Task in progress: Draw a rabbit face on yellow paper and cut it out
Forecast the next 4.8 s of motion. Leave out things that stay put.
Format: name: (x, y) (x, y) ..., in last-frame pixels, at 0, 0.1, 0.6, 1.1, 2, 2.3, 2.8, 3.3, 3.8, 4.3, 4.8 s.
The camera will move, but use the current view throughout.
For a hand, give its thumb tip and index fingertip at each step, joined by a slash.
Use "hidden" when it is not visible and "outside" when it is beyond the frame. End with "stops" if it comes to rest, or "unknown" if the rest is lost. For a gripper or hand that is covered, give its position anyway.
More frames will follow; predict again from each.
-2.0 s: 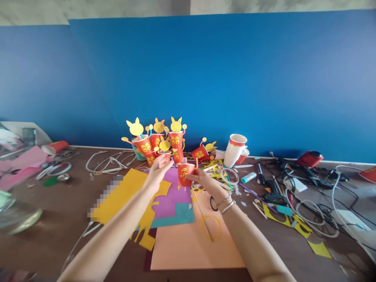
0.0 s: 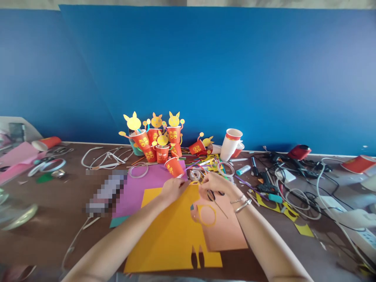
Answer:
yellow paper sheet: (172, 231) (176, 229) (179, 224) (184, 217) (183, 214) stops
black-handled scissors: (212, 193) (213, 188) (210, 191) hidden hidden hidden (227, 173) stops
thin wooden stick: (219, 207) (222, 199) hidden hidden hidden hidden hidden hidden hidden hidden hidden
small clear tape roll: (194, 175) (194, 175) (194, 175) (194, 175) (194, 175) (194, 175) (194, 174) (198, 170) (196, 173) (192, 186) (192, 187)
white marker with teal end: hidden hidden hidden hidden (212, 166) (208, 170) (201, 176) (203, 169) (198, 176) (198, 182) (203, 172)
left hand: (188, 181)/(184, 190) (191, 180)/(188, 187) (199, 208)/(197, 207) (202, 218)/(202, 204) (189, 199)/(194, 183) (186, 196)/(192, 180) (195, 202)/(203, 199) (193, 197)/(201, 193) (191, 193)/(196, 194) (189, 190)/(188, 177) (193, 190)/(190, 175)
right hand: (204, 186)/(208, 189) (210, 180)/(213, 184) (207, 182)/(210, 178) (220, 171)/(217, 169) (207, 174)/(208, 167) (210, 190)/(212, 175) (203, 177)/(200, 174) (200, 173)/(198, 169) (200, 178)/(196, 174) (199, 187)/(195, 184) (202, 174)/(200, 174)

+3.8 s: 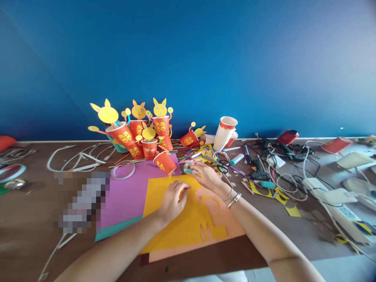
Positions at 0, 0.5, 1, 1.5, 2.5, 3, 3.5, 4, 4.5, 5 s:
small clear tape roll: (189, 167) (185, 181) (186, 183) (186, 183) (186, 186) (192, 183) stops
white marker with teal end: (191, 172) (192, 178) (197, 167) (200, 164) (206, 170) (209, 166) (212, 170) (212, 171) (210, 170) (206, 164)
left hand: (185, 191)/(191, 191) (183, 188)/(180, 174) (187, 187)/(183, 172) (187, 187)/(186, 173) (188, 191)/(186, 174) (192, 188)/(191, 171) (188, 189)/(192, 177) (191, 189)/(193, 180) (193, 191)/(195, 185) (189, 198)/(200, 187)
right hand: (193, 173)/(189, 169) (194, 183)/(189, 181) (196, 169)/(194, 169) (200, 166)/(198, 168) (203, 170)/(201, 159) (208, 161)/(203, 165) (200, 166)/(202, 168) (202, 164)/(201, 170) (198, 167)/(200, 169) (200, 162)/(200, 167)

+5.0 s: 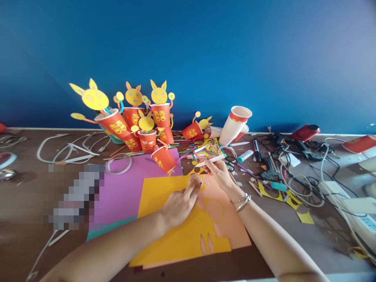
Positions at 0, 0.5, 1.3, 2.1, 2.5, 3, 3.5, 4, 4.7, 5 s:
white marker with teal end: (210, 161) (204, 164) (206, 167) (205, 165) (192, 163) (181, 167) (180, 167) (183, 164) (197, 162) (202, 164)
left hand: (190, 197)/(202, 185) (186, 199)/(201, 186) (182, 202)/(202, 186) (184, 201)/(202, 187) (194, 201)/(204, 186) (194, 201)/(204, 187) (193, 201)/(204, 187) (193, 200)/(203, 186) (191, 200)/(203, 187) (189, 199)/(206, 187)
right hand: (205, 159)/(203, 164) (197, 163)/(195, 164) (200, 167)/(197, 168) (199, 164)/(198, 165) (189, 166)/(192, 170) (183, 175)/(187, 176) (182, 175)/(187, 177) (184, 170)/(189, 172) (195, 166)/(198, 170) (199, 167)/(202, 171)

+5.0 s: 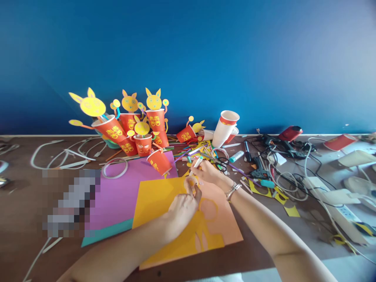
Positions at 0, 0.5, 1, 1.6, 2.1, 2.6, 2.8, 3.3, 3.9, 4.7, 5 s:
white marker with teal end: (196, 165) (206, 172) (213, 188) (213, 200) (207, 209) (198, 180) (198, 178) (198, 179) (212, 197) (183, 208) (184, 204)
left hand: (185, 200)/(201, 187) (184, 197)/(197, 186) (181, 193)/(195, 183) (184, 191)/(194, 188) (184, 192)/(196, 188) (181, 192)/(185, 196) (184, 182)/(185, 182) (192, 188)/(190, 180) stops
right hand: (193, 168)/(196, 172) (202, 174)/(203, 178) (207, 185)/(207, 191) (206, 195)/(205, 199) (204, 210)/(199, 208) (195, 186)/(193, 175) (192, 187)/(193, 174) (193, 188)/(193, 173) (205, 196)/(202, 193) (187, 206)/(181, 201) (190, 201)/(182, 196)

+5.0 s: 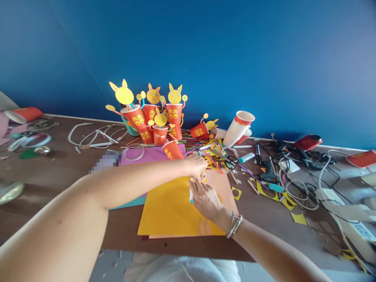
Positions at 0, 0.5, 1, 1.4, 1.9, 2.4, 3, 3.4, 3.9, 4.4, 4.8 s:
white marker with teal end: (192, 192) (189, 190) (189, 191) (194, 195) (202, 198) (212, 192) (218, 184) (220, 181) (228, 175) (223, 164) (223, 166)
right hand: (197, 190)/(190, 185) (195, 189)/(189, 185) (195, 191)/(190, 188) (198, 194)/(192, 189) (201, 195)/(196, 191) (208, 192)/(203, 188) (213, 185)/(207, 184) (214, 181)/(209, 182) (220, 173)/(216, 174) (218, 161)/(214, 163) (218, 162)/(217, 164)

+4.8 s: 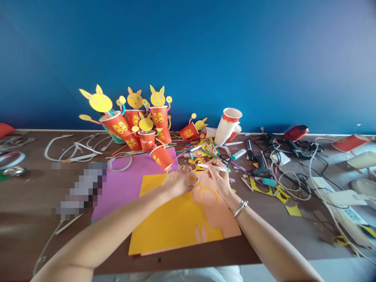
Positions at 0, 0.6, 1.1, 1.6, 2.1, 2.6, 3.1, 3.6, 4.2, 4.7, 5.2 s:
yellow paper sheet: (171, 213) (172, 213) (174, 205) stops
small clear tape roll: (192, 179) (185, 189) stops
white marker with teal end: (214, 168) (203, 177) (203, 176) (203, 176) (205, 177) (200, 181) (201, 184) (196, 192) (193, 195) (185, 191) (183, 175)
left hand: (192, 184)/(191, 172) (184, 195)/(186, 183) stops
right hand: (208, 164)/(208, 167) (198, 174)/(195, 171) (199, 173)/(195, 170) (198, 173)/(194, 170) (197, 177)/(197, 179) (194, 182)/(194, 184) (194, 184)/(193, 187) (191, 191)/(190, 191) (189, 192)/(188, 194) (184, 190)/(184, 188) (186, 182)/(188, 186)

